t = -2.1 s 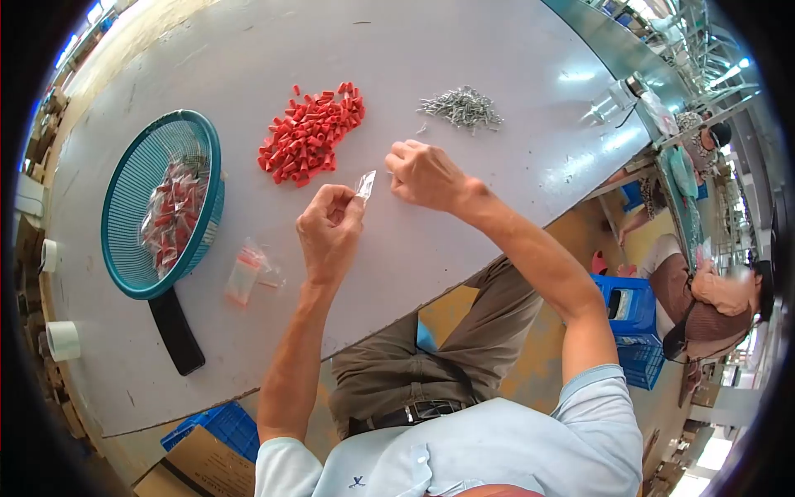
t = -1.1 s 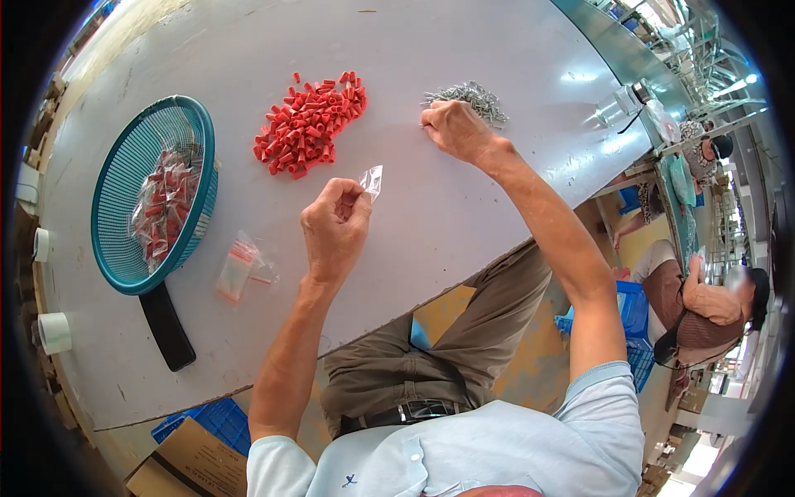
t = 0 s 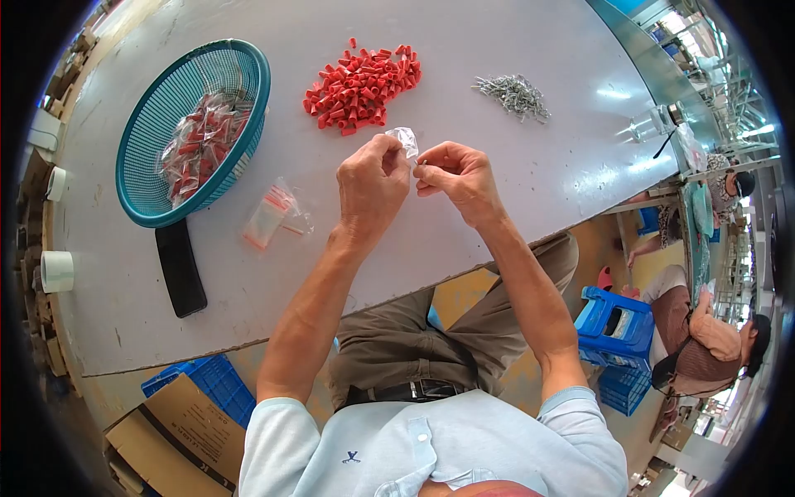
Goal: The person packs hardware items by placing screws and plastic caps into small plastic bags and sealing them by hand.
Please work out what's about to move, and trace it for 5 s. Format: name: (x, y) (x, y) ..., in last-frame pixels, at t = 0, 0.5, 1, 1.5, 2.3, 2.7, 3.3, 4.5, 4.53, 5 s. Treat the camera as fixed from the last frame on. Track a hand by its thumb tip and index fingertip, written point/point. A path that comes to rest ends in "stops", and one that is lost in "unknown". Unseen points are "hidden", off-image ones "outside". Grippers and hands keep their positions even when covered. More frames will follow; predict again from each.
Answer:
small clear zip bag: (404, 143) (409, 142) (413, 146) (415, 151) (415, 159) (398, 143) (402, 147) (427, 171) (433, 176) (433, 168)
small metal screw: hidden (440, 118) (440, 118) (440, 118) (440, 118) (440, 118) (406, 131) hidden hidden hidden
left hand: (398, 151)/(396, 148) (411, 157)/(410, 153) (415, 156)/(414, 156) (409, 156)/(410, 156) (408, 156)/(407, 155) (387, 151)/(387, 147) (390, 147)/(389, 145) (412, 169)/(412, 165) stops
right hand: (420, 168)/(416, 163) (421, 163)/(424, 160) (424, 152)/(427, 149) (417, 153)/(418, 154) (424, 155)/(421, 152) (452, 123)/(447, 109) (420, 143)/(425, 143) (411, 115)/(411, 100) (402, 120)/(402, 102) (387, 125)/(385, 112)

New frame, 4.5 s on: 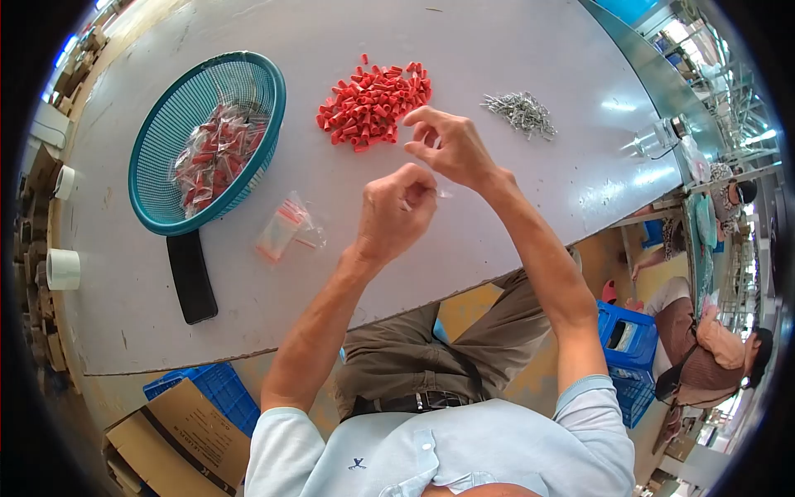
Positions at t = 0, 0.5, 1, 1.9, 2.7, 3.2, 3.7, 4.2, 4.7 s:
small clear zip bag: (443, 194) (444, 187) (421, 166) (436, 171) (445, 180) (440, 191) (452, 188) (444, 204) (452, 205)
red plastic caps: hidden (392, 133) (440, 173) hidden hidden hidden hidden hidden hidden
left hand: (426, 189)/(426, 185) (427, 188)/(429, 182) (409, 170)/(409, 168) (429, 176)/(429, 173) (439, 186)/(439, 184) (432, 182)/(432, 188) (445, 183)/(445, 180) (442, 189)/(437, 184) (443, 189)/(439, 190)
right hand: (414, 139)/(414, 121) (398, 142)/(397, 130) (443, 172)/(450, 165) (439, 176)/(444, 158) (450, 183)/(449, 181) (448, 190)/(449, 181) (462, 182)/(460, 181) (458, 193)/(457, 191) (465, 194)/(466, 191)

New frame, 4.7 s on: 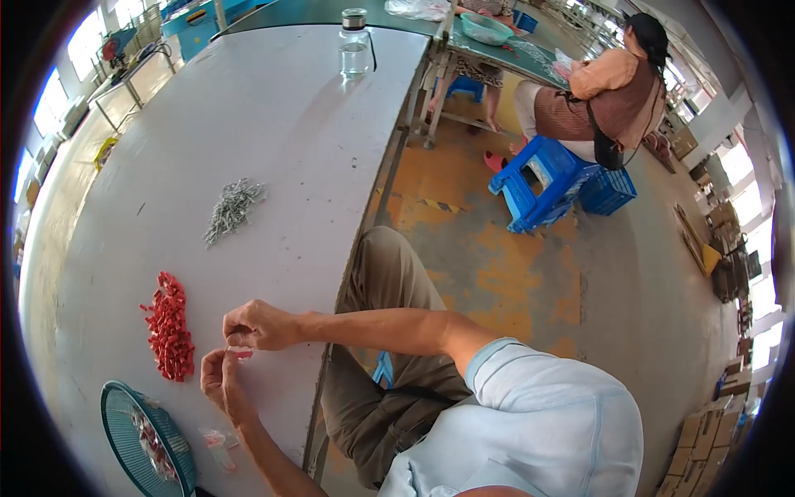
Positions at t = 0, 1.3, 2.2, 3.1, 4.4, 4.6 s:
small clear zip bag: (240, 353) (240, 354) (216, 339) hidden hidden hidden
left hand: (226, 352)/(227, 354) (230, 352)/(230, 353) (264, 377)/(258, 383) (232, 460)/(220, 453) (225, 406)/(205, 396) (223, 380)/(218, 380)
right hand: (234, 341)/(234, 337) (237, 346)/(237, 343) (216, 330)/(212, 331) (218, 418)/(214, 420) (236, 369)/(237, 366) (247, 354)/(247, 351)

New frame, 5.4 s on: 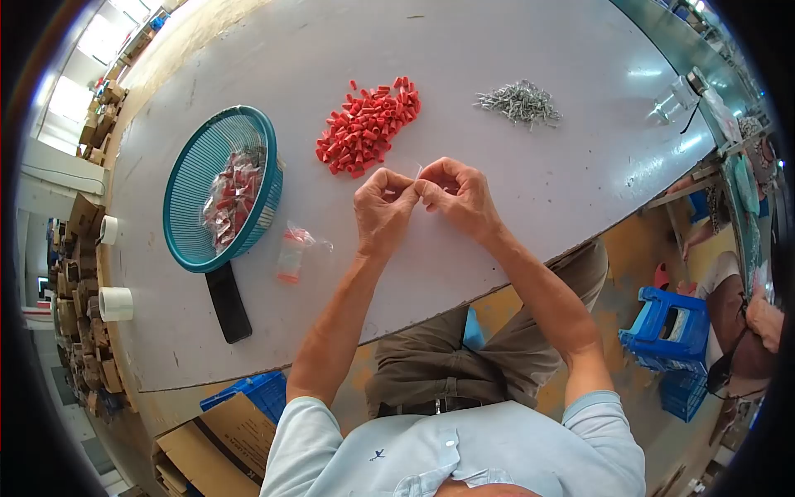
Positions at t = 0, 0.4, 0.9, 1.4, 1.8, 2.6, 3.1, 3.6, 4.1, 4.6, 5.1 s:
small clear zip bag: (419, 174) (428, 186) (420, 171) (428, 188) (426, 191) (434, 198) (431, 185) (428, 188) (428, 180) stops
left hand: (419, 184)/(412, 188) (426, 188)/(423, 185) (424, 184)/(423, 184) (422, 186)/(421, 184) (421, 192)/(422, 193) (432, 195)/(427, 197) (423, 185)/(419, 187) (423, 187)/(421, 187) (417, 179)/(418, 178) stops
right hand: (420, 183)/(420, 182) (436, 178)/(429, 180) (436, 182)/(428, 183) (437, 182)/(435, 184) (434, 189)/(432, 189) (439, 188)/(433, 190) (439, 192)/(439, 191) (436, 195)/(440, 191) (499, 158)/(495, 148) (516, 115)/(507, 108) (503, 114)/(502, 114)

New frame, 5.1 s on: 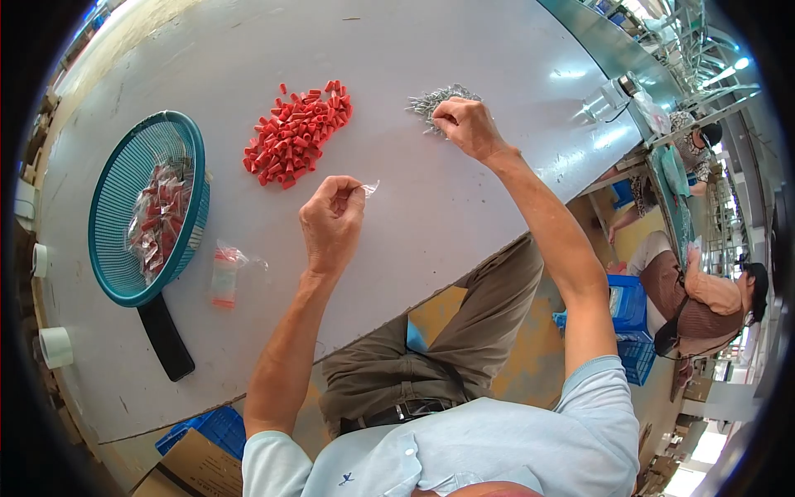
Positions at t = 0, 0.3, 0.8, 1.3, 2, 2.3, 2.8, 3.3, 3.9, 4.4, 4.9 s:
small metal screws: (432, 119) (427, 123) (394, 148) (371, 192) hidden hidden hidden hidden hidden hidden hidden
right hand: (438, 118)/(437, 118) (433, 117)/(429, 118) (406, 146)/(401, 148) (378, 188)/(380, 177) (372, 178)/(375, 178) (373, 184)/(371, 182) (378, 185)/(380, 185) (382, 184)/(383, 181) (379, 192)/(379, 192) (374, 193)/(374, 194) (383, 202)/(379, 198)

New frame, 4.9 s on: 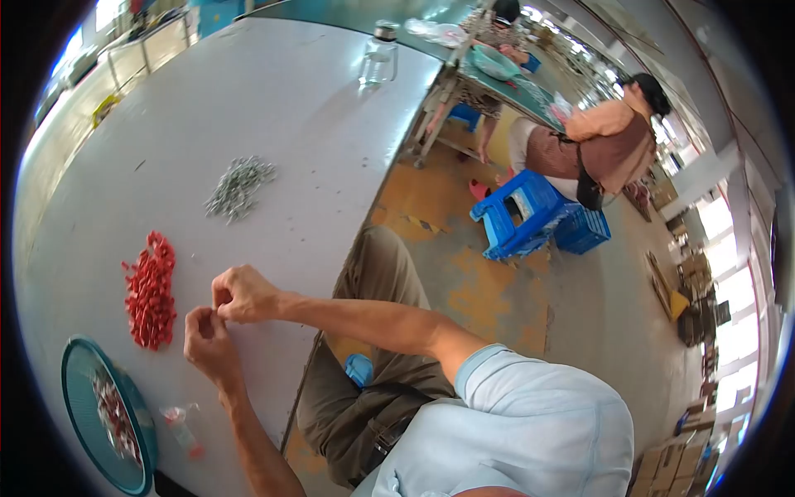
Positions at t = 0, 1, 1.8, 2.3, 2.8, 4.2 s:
small clear zip bag: (214, 310) (216, 311) (202, 309) (191, 315) (197, 318) (212, 317)
red plastic cap: hidden (115, 280) (105, 264) (134, 312) hidden hidden
left hand: (216, 314)/(213, 310) (209, 315)/(207, 314) (198, 313)/(195, 315) (186, 319)/(186, 317) (194, 316)/(197, 314) (209, 319)/(209, 316)
right hand: (224, 306)/(221, 304) (196, 263)/(195, 261) (119, 270)/(118, 256) (158, 289)/(153, 287) (199, 314)/(195, 311) (178, 288)/(176, 288)

